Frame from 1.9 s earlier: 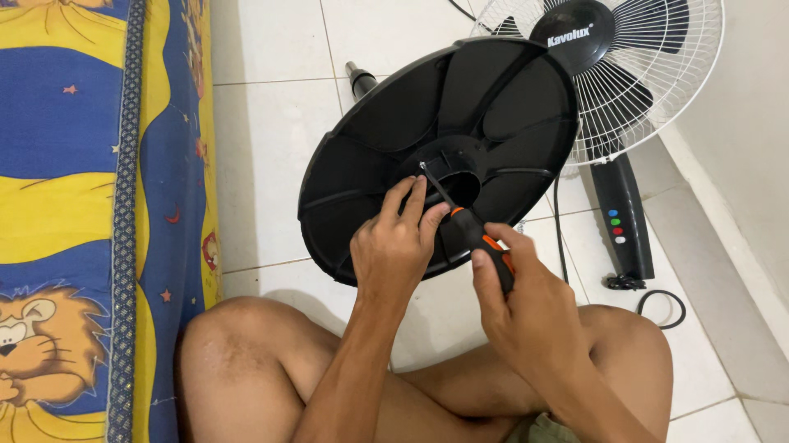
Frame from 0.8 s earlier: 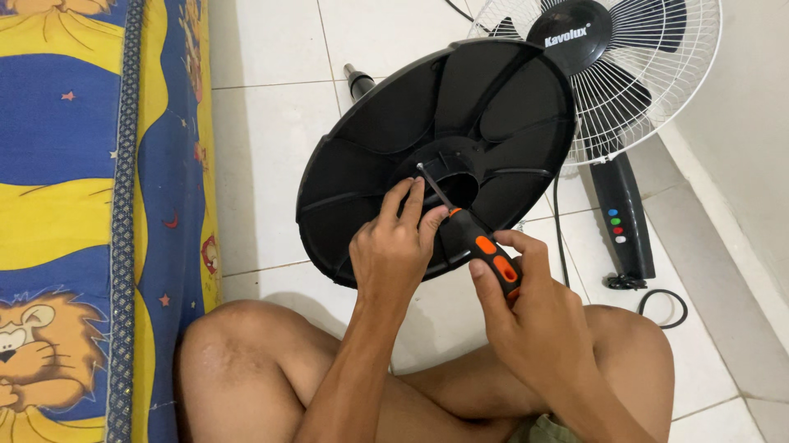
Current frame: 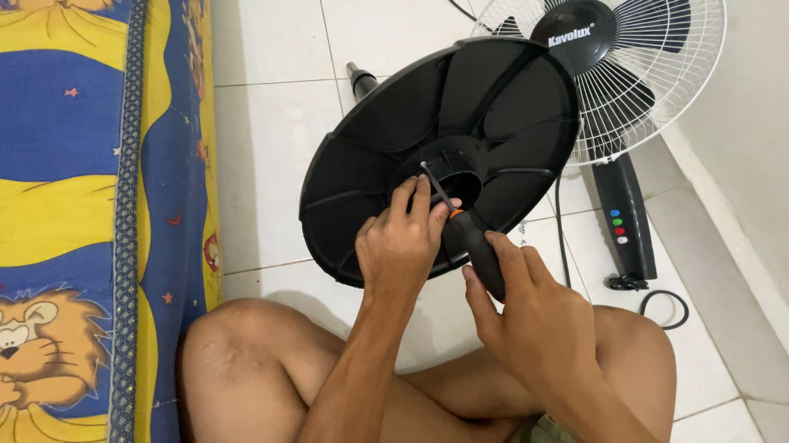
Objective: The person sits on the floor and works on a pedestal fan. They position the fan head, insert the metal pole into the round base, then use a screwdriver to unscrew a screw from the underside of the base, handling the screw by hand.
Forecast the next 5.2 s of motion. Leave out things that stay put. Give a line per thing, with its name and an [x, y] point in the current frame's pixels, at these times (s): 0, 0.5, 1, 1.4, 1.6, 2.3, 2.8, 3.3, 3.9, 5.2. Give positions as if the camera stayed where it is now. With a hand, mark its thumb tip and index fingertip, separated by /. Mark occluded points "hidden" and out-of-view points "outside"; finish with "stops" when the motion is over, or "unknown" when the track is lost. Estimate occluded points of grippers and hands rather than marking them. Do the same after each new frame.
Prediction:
left hand: [447, 202]/[421, 181] [448, 200]/[421, 182] [445, 199]/[421, 181] [448, 198]/[421, 182] [445, 197]/[422, 183] [444, 197]/[421, 182] [446, 196]/[421, 181] [444, 196]/[421, 181] [447, 198]/[422, 182] [419, 202]/[421, 176]
right hand: [473, 276]/[496, 238] [503, 239]/[479, 261] [471, 273]/[487, 240] [478, 253]/[502, 222] [503, 234]/[489, 241] [470, 265]/[498, 234] [502, 233]/[490, 268] [470, 267]/[489, 232] [496, 237]/[487, 246] [481, 237]/[478, 228]

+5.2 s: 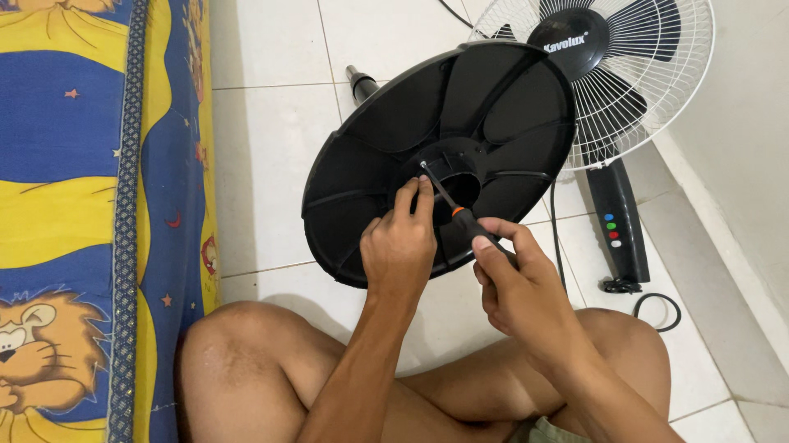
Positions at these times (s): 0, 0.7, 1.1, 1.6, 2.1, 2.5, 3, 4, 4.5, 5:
black and orange screwdriver: [467, 224] [464, 225] [465, 222] [466, 224] [460, 221] [463, 219] [463, 217] [463, 216] [466, 213] [480, 215]
right hand: [478, 242]/[475, 233] [467, 256]/[484, 221] [472, 248]/[481, 223] [466, 255]/[479, 214] [462, 247]/[476, 211] [468, 242]/[472, 214] [475, 230]/[464, 220] [468, 240]/[475, 204] [470, 236]/[478, 201] [492, 238]/[484, 219]

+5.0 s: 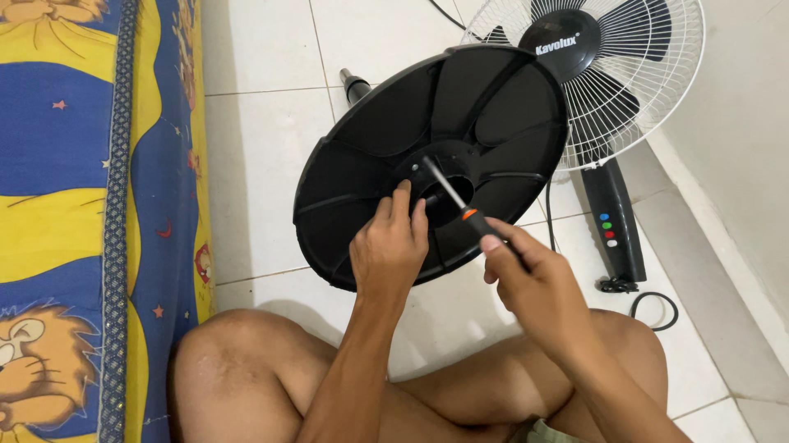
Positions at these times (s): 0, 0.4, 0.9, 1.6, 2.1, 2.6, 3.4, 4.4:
round black fan base with pole: [430, 167] [428, 169] [425, 170] [402, 175] [398, 174] [408, 173] [412, 174] [417, 171]
black and orange screwdriver: [473, 218] [528, 220] [556, 248] [543, 252] [522, 249] [523, 249] [530, 253] [494, 257]
left hand: [420, 202]/[404, 185] [421, 202]/[403, 179] [481, 248]/[463, 212] [479, 273]/[470, 238] [470, 272]/[460, 239] [475, 271]/[465, 241] [469, 270]/[459, 242] [467, 265]/[463, 252]
right hand: [486, 241]/[478, 222] [516, 251]/[508, 234] [534, 244]/[532, 268] [529, 253]/[519, 250] [505, 252]/[514, 254] [508, 254]/[513, 255] [512, 251]/[510, 258] [468, 256]/[464, 258]

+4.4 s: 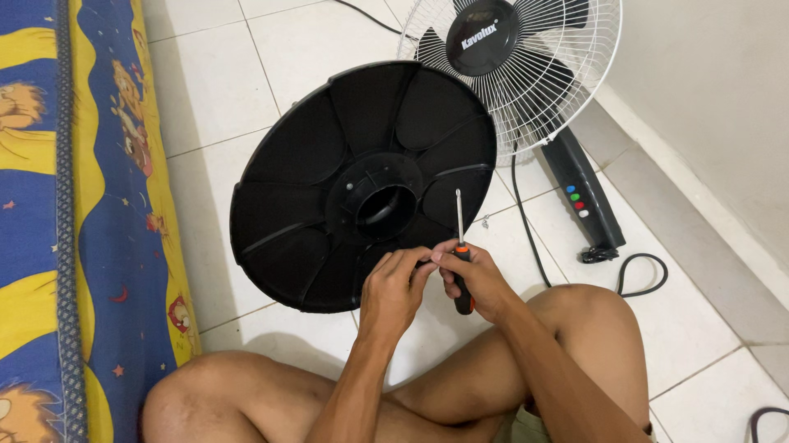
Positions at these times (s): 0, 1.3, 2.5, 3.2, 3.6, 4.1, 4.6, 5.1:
black and orange screwdriver: [462, 251] [430, 262] [432, 264] [440, 251] stops
small silver screw: hidden [389, 243] [399, 240] [417, 215] [420, 213] stops
left hand: [433, 265]/[427, 253] [382, 240]/[390, 240] [396, 239]/[398, 235] [378, 237]/[381, 262] [373, 237]/[375, 265] [355, 230]/[353, 253] [345, 225]/[338, 229] [359, 231]/[355, 255]
right hand: [436, 255]/[435, 258] [425, 261]/[428, 274] [427, 258]/[424, 283] [445, 245]/[431, 270] stops

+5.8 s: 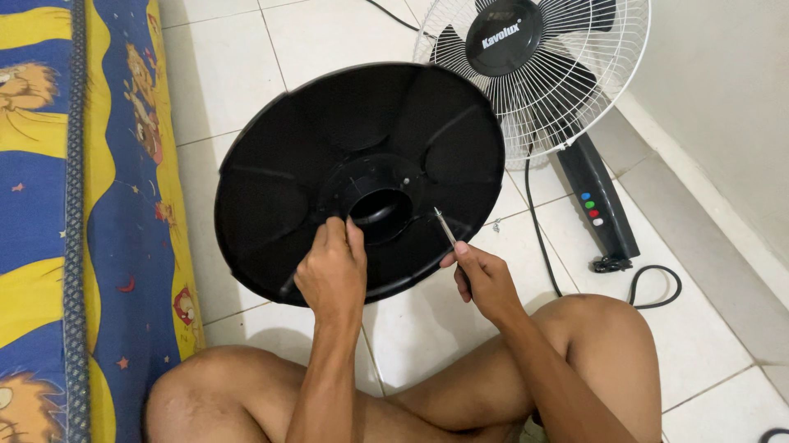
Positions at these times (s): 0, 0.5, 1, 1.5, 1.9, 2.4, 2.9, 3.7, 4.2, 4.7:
round black fan base with pole: [360, 185] [375, 186] [381, 184] [374, 184] [369, 183] [360, 188] [369, 187] stops
black and orange screwdriver: [456, 250] [456, 250] [457, 249] [457, 248] [456, 248] [448, 247] [421, 262] [408, 252] [406, 251] [406, 246]
small silver screw: [436, 210] [436, 209] [437, 211] [437, 210] [436, 209] [428, 187] [392, 179] [371, 182] [373, 179] [372, 176]
left hand: [349, 219]/[344, 241] [368, 215]/[357, 232] [376, 224]/[365, 250] [366, 221]/[359, 247] [361, 217]/[352, 243] [366, 216]/[342, 200] [381, 215]/[356, 196] [380, 214]/[361, 192] [380, 208]/[364, 191] [380, 207]/[364, 190]
right hand: [461, 243]/[445, 269] [462, 244]/[444, 268] [462, 243]/[444, 269] [462, 243]/[445, 270] [461, 243]/[443, 268] [446, 251]/[429, 252] [419, 280]/[403, 240] [403, 247]/[383, 226] [401, 247]/[383, 226] [405, 235]/[392, 232]

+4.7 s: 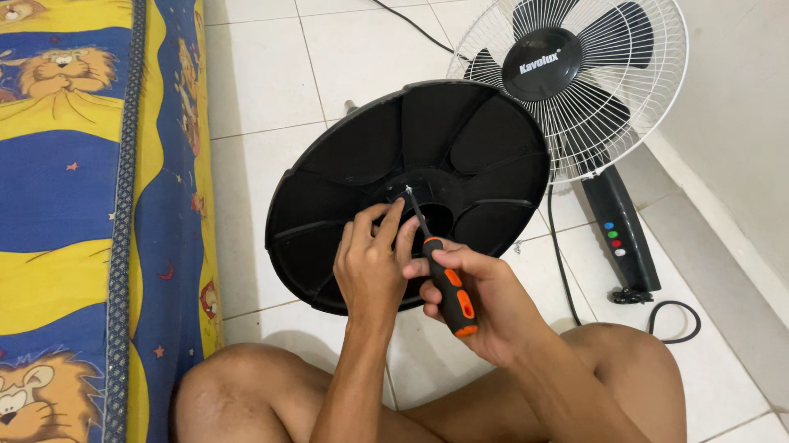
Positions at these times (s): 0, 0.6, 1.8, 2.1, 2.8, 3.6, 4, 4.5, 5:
black and orange screwdriver: [439, 261] [439, 257] [442, 259] [443, 259] [445, 259] [448, 257] [446, 259] [453, 254] [445, 259]
small silver screw: [408, 188] [409, 188] [389, 195] [389, 195] [391, 193] [392, 197] [399, 195] stops
right hand: [441, 250]/[425, 245] [440, 256]/[432, 253] [456, 286]/[446, 259] [459, 287]/[448, 262] [461, 285]/[448, 261] [465, 285]/[452, 259] [464, 286]/[451, 261] [462, 281]/[458, 256] [449, 284]/[450, 254]

